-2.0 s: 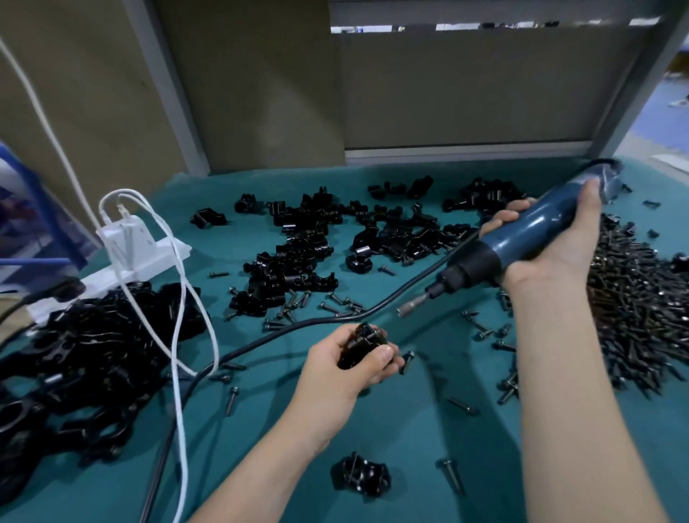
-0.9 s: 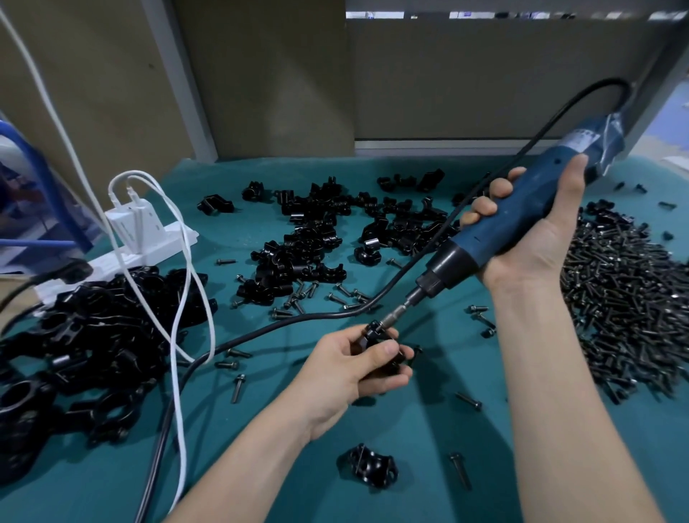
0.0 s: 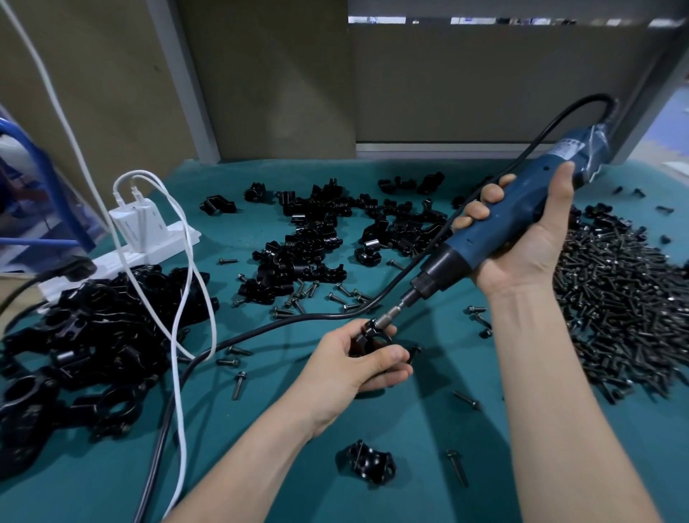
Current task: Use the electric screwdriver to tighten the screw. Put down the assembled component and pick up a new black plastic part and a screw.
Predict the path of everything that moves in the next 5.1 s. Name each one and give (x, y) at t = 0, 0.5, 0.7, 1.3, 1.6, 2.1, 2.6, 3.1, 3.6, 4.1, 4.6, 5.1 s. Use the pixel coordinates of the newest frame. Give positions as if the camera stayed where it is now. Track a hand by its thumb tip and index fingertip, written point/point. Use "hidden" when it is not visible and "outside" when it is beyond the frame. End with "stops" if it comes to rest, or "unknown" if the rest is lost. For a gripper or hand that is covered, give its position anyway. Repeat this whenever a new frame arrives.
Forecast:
blue electric screwdriver: (506, 220) (502, 220) (500, 220) (500, 211) (493, 237) (476, 273) (463, 297) (444, 291) (444, 291) (444, 291) (444, 291) (459, 296)
black plastic clamp assembly: (372, 344) (372, 345) (372, 345) (371, 384) (374, 388) (349, 348) (358, 349) (379, 349) (377, 340) (384, 350) (379, 352) (368, 344)
small metal screw: hidden hidden hidden hidden hidden hidden hidden hidden hidden (392, 312) (391, 337) (380, 324)
left hand: (404, 352)/(398, 329) (409, 356)/(392, 334) (408, 357)/(389, 337) (410, 366)/(419, 370) (399, 359)/(431, 383) (359, 306)/(388, 329) (369, 311)/(395, 338) (384, 322)/(396, 331) (363, 297)/(401, 305) (420, 358)/(414, 344) (410, 356)/(413, 346) (399, 338)/(392, 347)
right hand: (561, 166)/(507, 186) (561, 167)/(501, 183) (558, 168)/(499, 184) (546, 168)/(484, 180) (530, 200)/(482, 205) (471, 220)/(460, 237) (456, 248)/(505, 242) (288, 303)/(290, 295) (346, 246)/(341, 236) (384, 317)/(389, 308) (386, 326)/(391, 334) (457, 268)/(479, 273)

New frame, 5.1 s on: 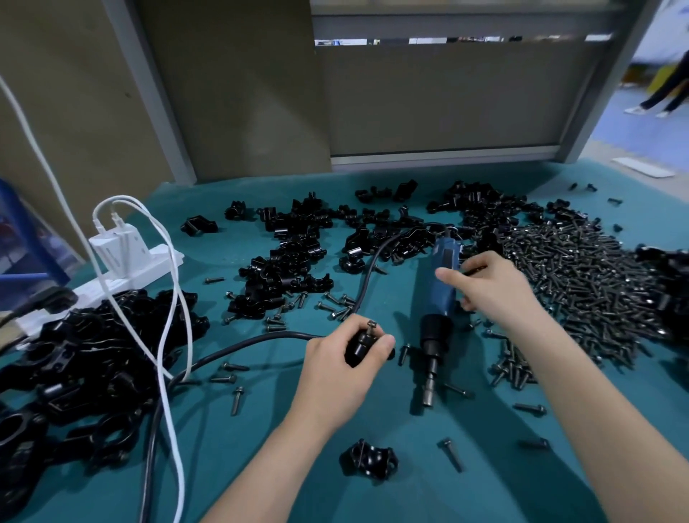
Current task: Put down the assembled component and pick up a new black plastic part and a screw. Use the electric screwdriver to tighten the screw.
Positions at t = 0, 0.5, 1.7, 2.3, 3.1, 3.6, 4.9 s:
blue electric screwdriver: (441, 293) (461, 261) (458, 275) (449, 272) (445, 269) (472, 248) (475, 256)
black plastic clamp assembly: (361, 346) (368, 353) (355, 361) (358, 361) (352, 358) (351, 362) (356, 374)
small metal screw: (370, 327) (371, 337) (360, 347) (363, 349) hidden hidden hidden
left hand: (390, 338)/(384, 347) (406, 356)/(383, 344) (369, 368)/(337, 374) (377, 369)/(345, 379) (376, 359)/(365, 378) (367, 326)/(382, 355) (367, 337)/(370, 358)
right hand: (437, 268)/(457, 271) (449, 246)/(457, 245) (475, 225)/(448, 241) (446, 237)/(446, 242) (443, 236)/(446, 242) (472, 217)/(471, 208) (478, 225)/(472, 220)

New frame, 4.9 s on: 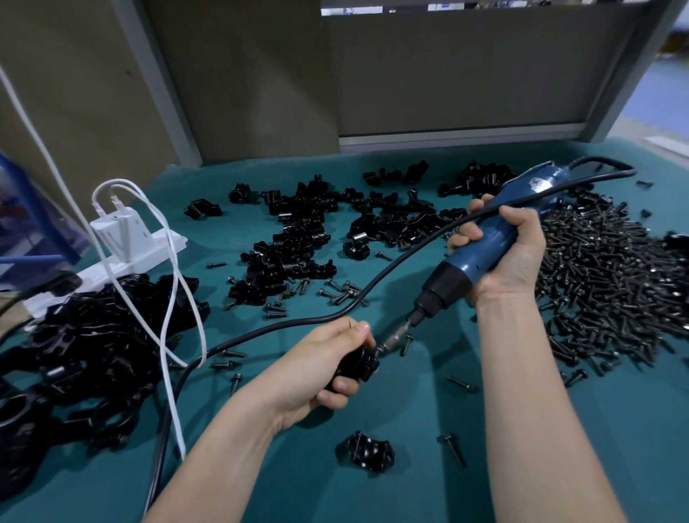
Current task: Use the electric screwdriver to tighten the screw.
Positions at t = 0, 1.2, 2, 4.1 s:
blue electric screwdriver: (484, 244) (482, 247) (479, 247) (446, 258)
black plastic clamp assembly: (355, 364) (364, 385) (362, 381) outside
left hand: (367, 326)/(370, 349) (389, 343)/(389, 375) (385, 342)/(385, 367) (8, 313)/(6, 311)
right hand: (490, 210)/(483, 204) (501, 202)/(475, 190) (502, 210)/(473, 194) (436, 205)/(434, 226)

